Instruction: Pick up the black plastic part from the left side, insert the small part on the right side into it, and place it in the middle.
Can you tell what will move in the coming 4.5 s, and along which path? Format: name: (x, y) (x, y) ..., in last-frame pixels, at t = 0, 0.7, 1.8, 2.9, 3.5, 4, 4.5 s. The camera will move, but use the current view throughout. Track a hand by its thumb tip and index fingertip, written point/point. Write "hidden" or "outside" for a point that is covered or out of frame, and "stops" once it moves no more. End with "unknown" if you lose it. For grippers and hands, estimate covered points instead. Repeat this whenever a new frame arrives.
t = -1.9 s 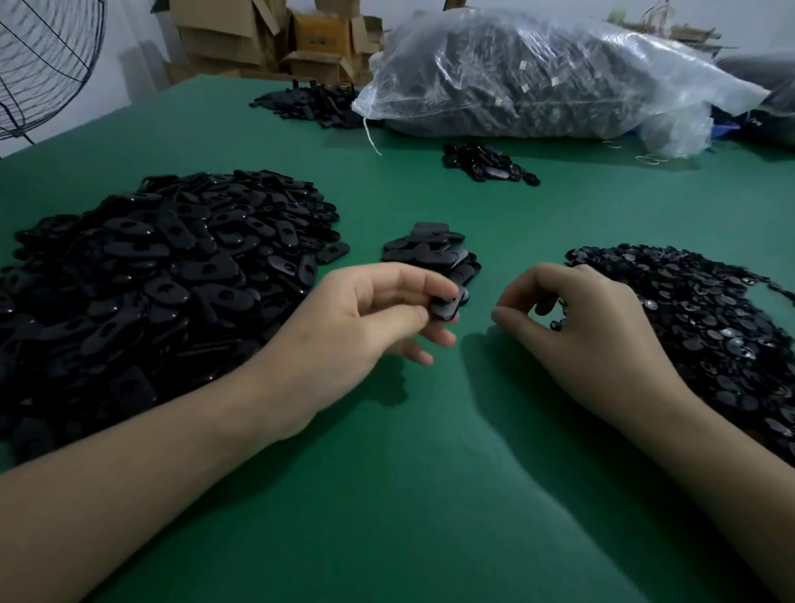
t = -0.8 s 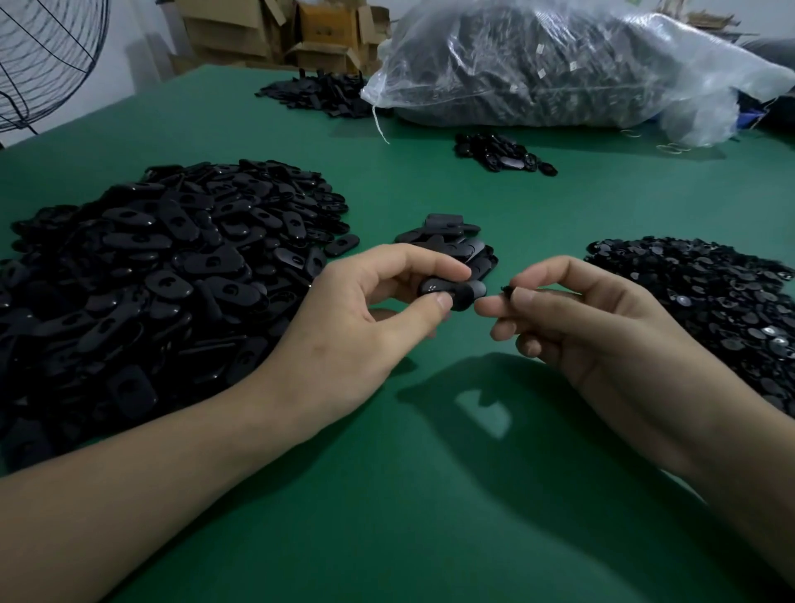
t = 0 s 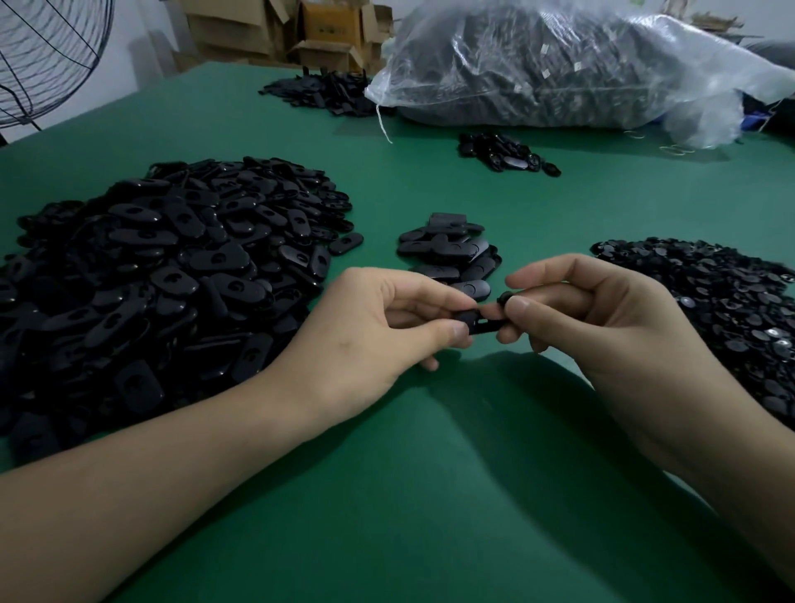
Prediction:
black oval plastic part: (478, 322) (486, 301) (475, 297) (493, 295) (483, 296) (479, 315) (478, 318)
left hand: (459, 335)/(472, 313) (480, 335)/(474, 309) (466, 315)/(473, 280) (483, 316)/(493, 287) (473, 316)/(487, 289) (460, 311)/(491, 288) (464, 310)/(489, 294)
right hand: (520, 306)/(510, 289) (494, 318)/(503, 312) (492, 311)/(487, 289) (494, 321)/(497, 304) (498, 314)/(491, 304) (496, 328)/(497, 316) (496, 329)/(492, 320)

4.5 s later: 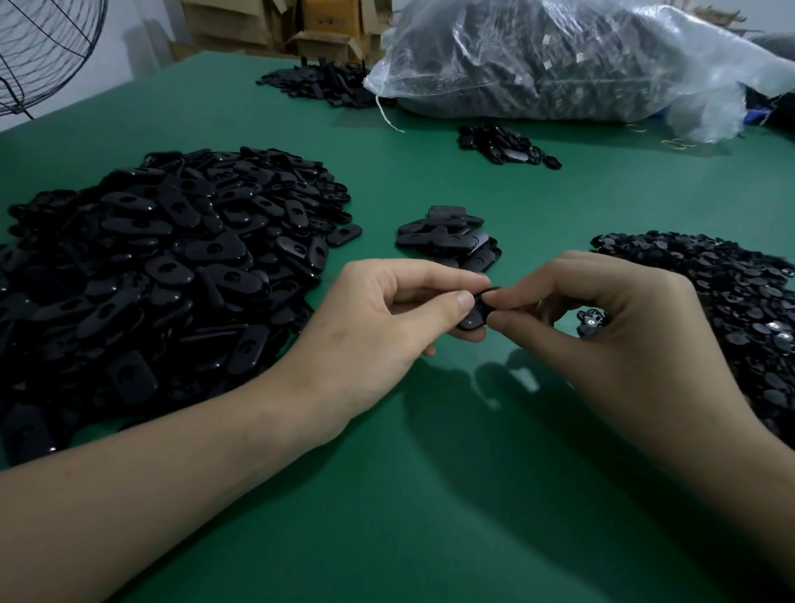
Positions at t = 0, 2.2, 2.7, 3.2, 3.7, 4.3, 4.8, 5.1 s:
black oval plastic part: (477, 310) (492, 297) (480, 296) (460, 222) (454, 226) stops
black oval plastic part: hidden hidden hidden hidden hidden (319, 249) (358, 243) (482, 306)
left hand: (463, 301)/(488, 285) (471, 297)/(497, 278) (478, 322)/(493, 273) (455, 241)/(472, 204) (409, 219)/(405, 206) (337, 276)/(333, 232) (364, 261)/(381, 235) (479, 322)/(504, 299)
right hand: (496, 320)/(492, 312) (502, 326)/(519, 313) (501, 293)/(511, 321) (539, 278)/(542, 274) (527, 294)/(527, 288) (534, 314)/(541, 286) (576, 287)/(547, 267) (570, 289)/(568, 287)

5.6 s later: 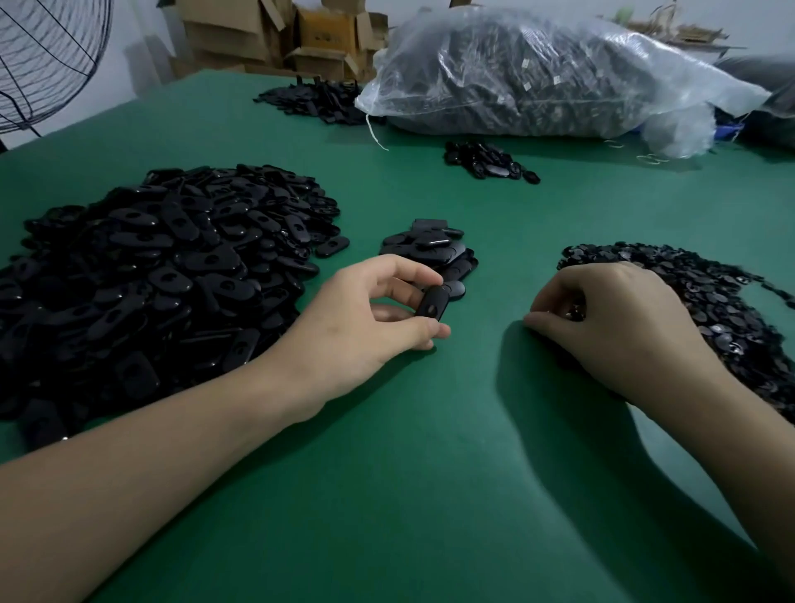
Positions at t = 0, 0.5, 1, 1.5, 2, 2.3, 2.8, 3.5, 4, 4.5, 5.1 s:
black oval plastic part: (432, 305) (442, 311) (447, 311) (442, 309) (445, 306) (447, 301) (450, 303) (455, 307) (458, 297) (451, 284) (465, 289)
small black round insert: hidden (505, 304) (498, 295) (490, 286) (480, 296) (475, 300) (464, 308) hidden hidden hidden hidden
left hand: (436, 329)/(438, 290) (439, 331)/(447, 292) (444, 327)/(451, 295) (443, 332)/(457, 289) (446, 327)/(453, 280) (446, 328)/(443, 291) (449, 326)/(445, 305) (458, 333)/(461, 318) (448, 314)/(454, 319) (439, 298)/(443, 302) (448, 299)/(462, 291)
right hand: (520, 312)/(532, 316) (505, 286)/(513, 293) (474, 307)/(471, 292) (504, 291)/(491, 284) (492, 306)/(491, 294) (485, 309)/(482, 300) (470, 316)/(476, 308) (464, 321)/(470, 319) (464, 315)/(464, 315) (461, 314)/(454, 272) (472, 315)/(473, 297)

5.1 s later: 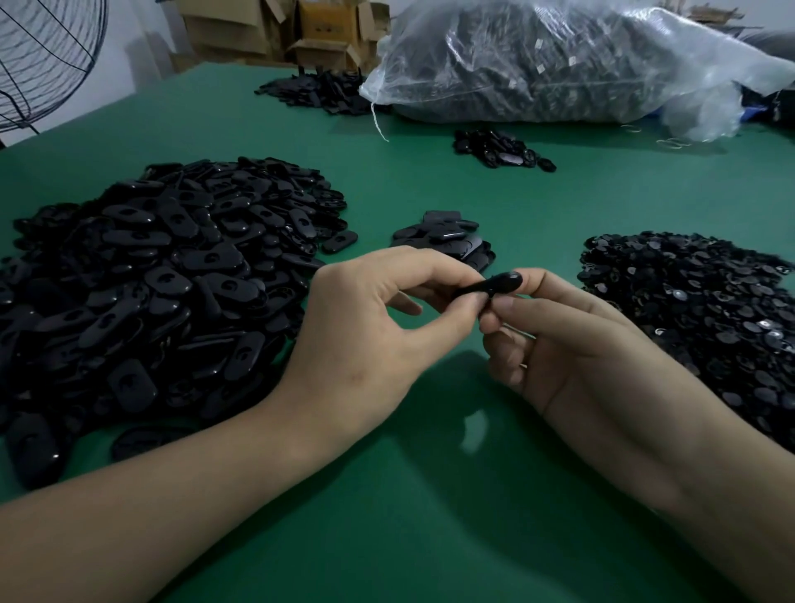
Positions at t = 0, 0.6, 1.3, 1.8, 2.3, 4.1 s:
black oval plastic part: (489, 286) (489, 300) (487, 299) (486, 303) (489, 311) (488, 310)
left hand: (469, 297)/(486, 287) (473, 289)/(479, 282) (464, 295)/(472, 284) (463, 294)/(469, 288) (460, 309)/(467, 300) (468, 302)/(474, 297)
right hand: (500, 315)/(499, 295) (511, 327)/(508, 303) (494, 325)/(507, 301) (499, 330)/(502, 308) (506, 341)/(507, 308) (499, 343)/(526, 311)

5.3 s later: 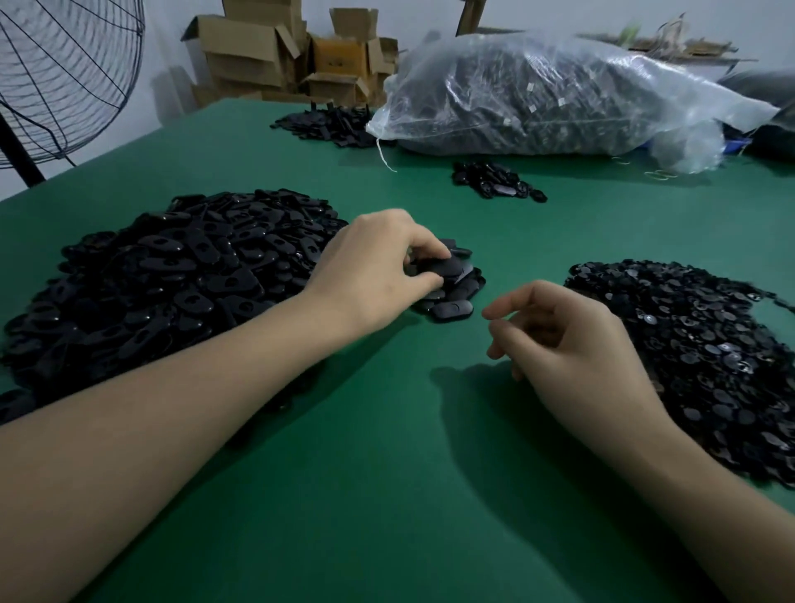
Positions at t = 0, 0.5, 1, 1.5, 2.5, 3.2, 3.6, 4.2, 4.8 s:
black oval plastic part: hidden hidden (325, 289) (428, 285) (454, 323) (430, 328) (441, 301) (464, 318) (446, 318)
left hand: (443, 277)/(448, 252) (343, 269)/(356, 255) (321, 284)/(331, 279) (418, 283)/(434, 275) (445, 299)/(464, 328) (434, 293)/(433, 330) (437, 322)/(457, 273) (461, 348)/(469, 290) (444, 320)/(438, 305)
right hand: (497, 323)/(489, 321) (526, 333)/(529, 312) (539, 332)/(540, 332) (522, 310)/(527, 313) (485, 332)/(469, 323) (492, 331)/(484, 315) (500, 317)/(488, 317) stops

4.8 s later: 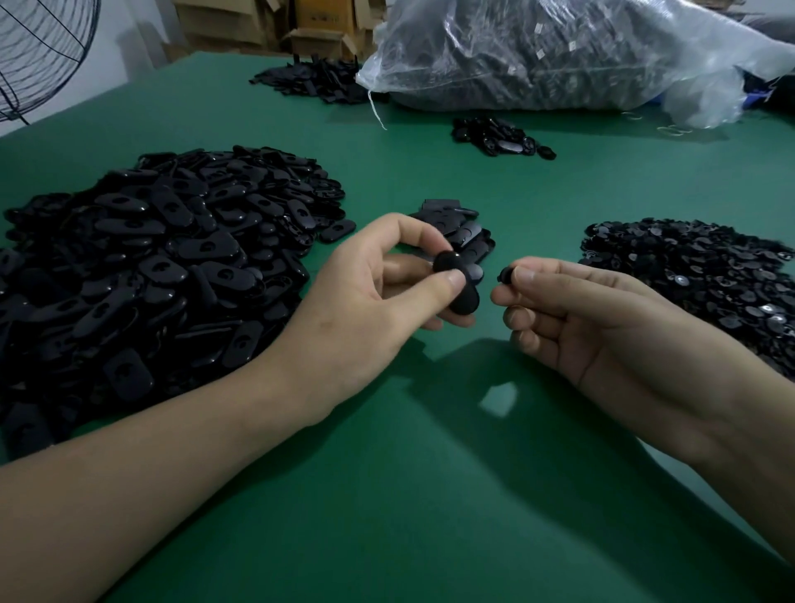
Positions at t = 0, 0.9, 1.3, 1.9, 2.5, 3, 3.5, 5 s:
black oval plastic part: (457, 282) (481, 276) (483, 272) (485, 281) (471, 278) (486, 261) (495, 271) (504, 273)
small black round insert: (506, 275) (511, 269) (498, 279) (491, 287) hidden hidden hidden hidden
left hand: (455, 284)/(448, 267) (468, 302)/(464, 272) (479, 306)/(472, 261) (486, 313)/(485, 268) (465, 286)/(470, 264) (473, 280)/(476, 259) (477, 285)/(486, 265) (482, 281)/(506, 244)
right hand: (522, 279)/(508, 274) (531, 278)/(512, 272) (521, 290)/(502, 284) (499, 292)/(500, 290) (500, 288)/(493, 280) (487, 289)/(496, 276) (494, 301)/(494, 290) (507, 301)/(510, 295)

